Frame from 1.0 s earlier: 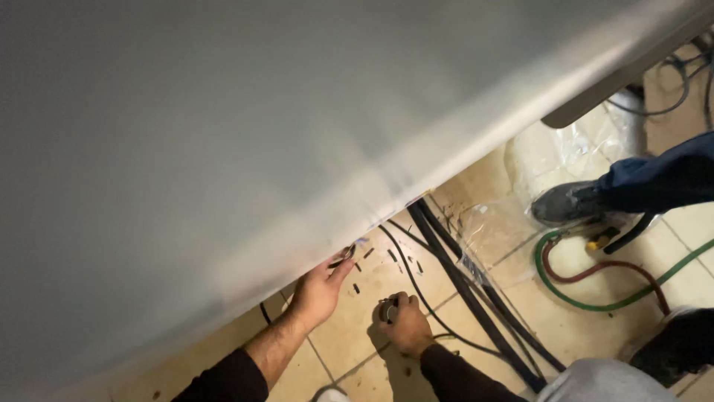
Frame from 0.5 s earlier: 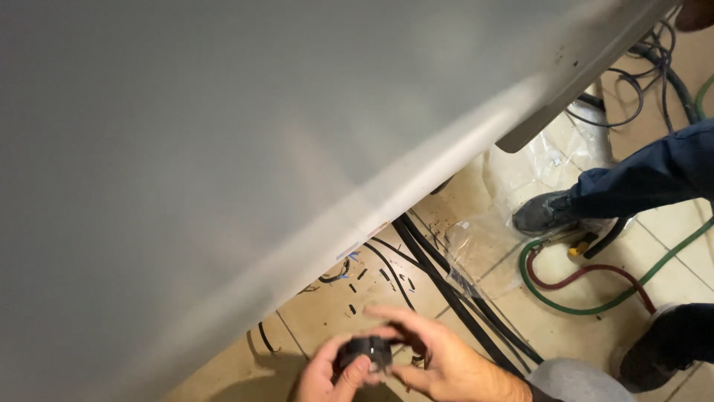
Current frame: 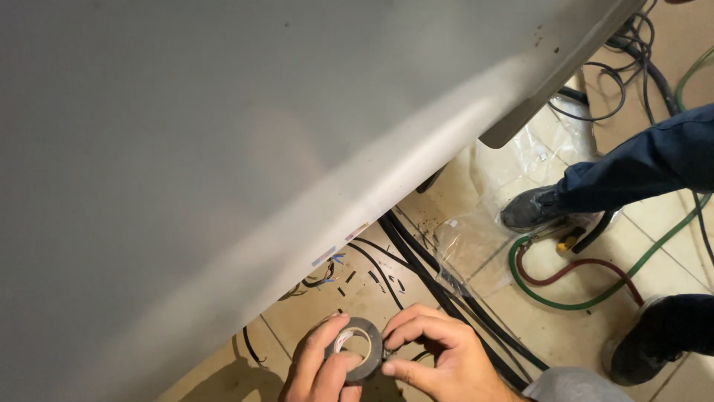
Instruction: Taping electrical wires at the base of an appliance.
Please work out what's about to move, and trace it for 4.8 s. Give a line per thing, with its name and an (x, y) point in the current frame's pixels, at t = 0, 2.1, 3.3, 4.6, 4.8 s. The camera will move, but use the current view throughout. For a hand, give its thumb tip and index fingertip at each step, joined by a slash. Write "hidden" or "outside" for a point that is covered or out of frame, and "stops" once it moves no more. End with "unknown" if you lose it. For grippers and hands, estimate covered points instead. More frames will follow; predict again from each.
black electrical tape roll: (356, 347) (370, 358) (383, 357) stops
bundle of thin electrical wires: (327, 272) (327, 272) (312, 289) (322, 278) (326, 279)
left hand: (361, 377)/(356, 369) (384, 355)/(368, 330) (339, 284)/(326, 281) stops
right hand: (388, 373)/(393, 352) (484, 347)/(514, 340) (331, 276)/(335, 267) (343, 267)/(346, 257) (345, 268)/(346, 258)

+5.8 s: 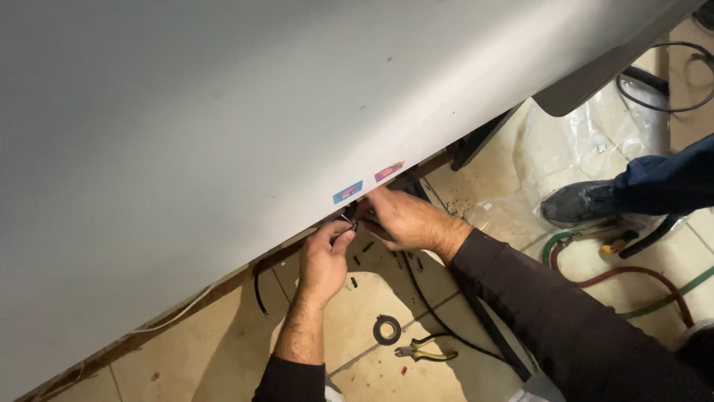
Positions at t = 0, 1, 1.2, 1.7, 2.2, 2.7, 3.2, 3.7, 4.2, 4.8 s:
bundle of thin electrical wires: (350, 219) (351, 220) (355, 226) (355, 228) (354, 228) (352, 232) (344, 239) (340, 242) stops
left hand: (348, 236)/(349, 229) (340, 233)/(340, 228) (346, 232)/(352, 226) (340, 241)/(349, 237) (340, 237)/(345, 234) (340, 242)/(351, 242) (338, 248)/(345, 243) (339, 246)/(348, 242) (335, 244)/(342, 241) (332, 244)/(341, 246)
right hand: (370, 235)/(361, 204) (363, 211)/(356, 214) (369, 220)/(355, 204) (353, 238)/(354, 234) (365, 251)/(367, 239) (360, 248)/(359, 232) (356, 251)/(354, 236) (357, 252)/(358, 240) (365, 270)/(376, 265) (364, 264)/(367, 259)

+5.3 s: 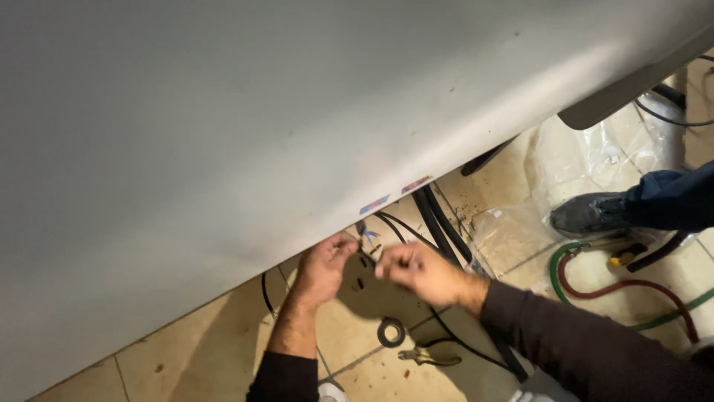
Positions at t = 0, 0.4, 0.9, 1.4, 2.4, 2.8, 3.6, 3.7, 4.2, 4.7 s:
bundle of thin electrical wires: (363, 238) (349, 248) (350, 246) (360, 237) (372, 235) (376, 229) (383, 234) (388, 233) (384, 237) (358, 236)
left hand: (354, 251)/(359, 251) (350, 257)/(357, 252) (356, 251)/(346, 250) (354, 245)/(352, 242) (373, 249)/(366, 235) (372, 237)/(365, 232) (374, 248)/(376, 242) (380, 247)/(378, 241) (382, 245)/(383, 245) (330, 249)/(328, 245)
right hand: (383, 279)/(384, 287) (360, 252)/(368, 256) (362, 247)/(351, 241) (381, 234)/(361, 224) (383, 243)/(379, 224) (386, 244)/(381, 222) (395, 244)/(395, 241) (401, 240)/(399, 234) (384, 270)/(401, 280) (466, 288)/(465, 288)

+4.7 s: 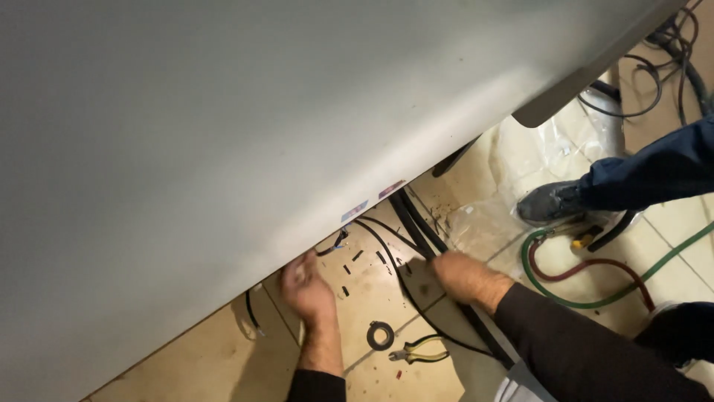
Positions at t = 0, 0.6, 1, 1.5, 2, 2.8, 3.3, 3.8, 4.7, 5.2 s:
black electrical tape roll: (380, 335) (392, 323) (383, 341) (378, 357) (370, 338) (360, 329) (363, 321) (364, 317) (361, 308) (361, 308)
left hand: (313, 255)/(311, 251) (391, 332)/(387, 313) (374, 346)/(358, 316) (371, 351)/(360, 334) (369, 340)/(357, 339) (375, 340)/(365, 339) (435, 310)/(443, 323) (363, 317)/(357, 310) (337, 254)/(337, 246) (346, 251)/(340, 248)
right hand: (449, 278)/(448, 278) (432, 273)/(426, 262) (414, 346)/(388, 324) (396, 379)/(408, 347) (388, 337)/(403, 327) (382, 325)/(405, 302) (435, 248)/(437, 232) (420, 254)/(433, 246) (348, 241)/(334, 233) (354, 236)/(338, 233)

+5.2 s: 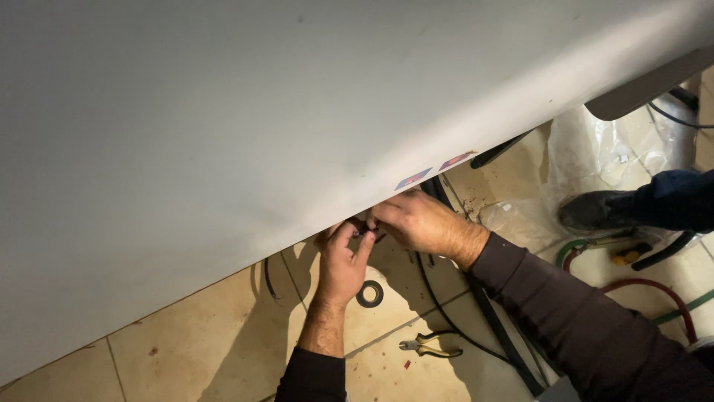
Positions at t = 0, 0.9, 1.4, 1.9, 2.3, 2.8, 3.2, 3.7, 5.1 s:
bundle of thin electrical wires: (364, 227) (382, 222) (384, 218) (385, 227) (384, 224) (384, 218) (396, 216) (399, 230) (388, 220)
left hand: (374, 237)/(368, 233) (375, 229)/(365, 221) (378, 228)/(375, 226) (377, 237)/(380, 224) (377, 238)/(374, 227) (378, 233)/(374, 226) (385, 224)/(379, 219) (397, 253)/(391, 229) (367, 231)/(371, 223)
right hand: (385, 223)/(370, 216) (393, 221)/(384, 207) (397, 216)/(382, 201) (393, 238)/(389, 214) (393, 227)/(395, 219) (382, 222)/(382, 216) (399, 231)/(392, 201) (407, 228)/(404, 215) (397, 239)/(390, 241)

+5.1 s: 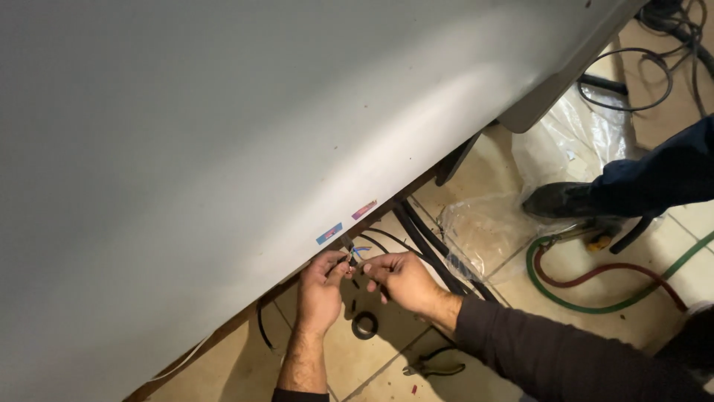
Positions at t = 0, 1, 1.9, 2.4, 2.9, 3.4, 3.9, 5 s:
left hand: (343, 267)/(345, 258) (339, 273)/(339, 265) (346, 284)/(342, 281) (345, 275)/(338, 271) (337, 263)/(333, 260) (354, 273)/(348, 270) (362, 272)/(361, 267) (347, 270)/(347, 262)
right hand: (371, 269)/(366, 272) (355, 266)/(352, 270) (367, 276)/(361, 248) (354, 258)/(356, 241) (363, 254)/(364, 247) (364, 265)/(368, 253) (357, 246)/(366, 241) (359, 252)/(355, 246)

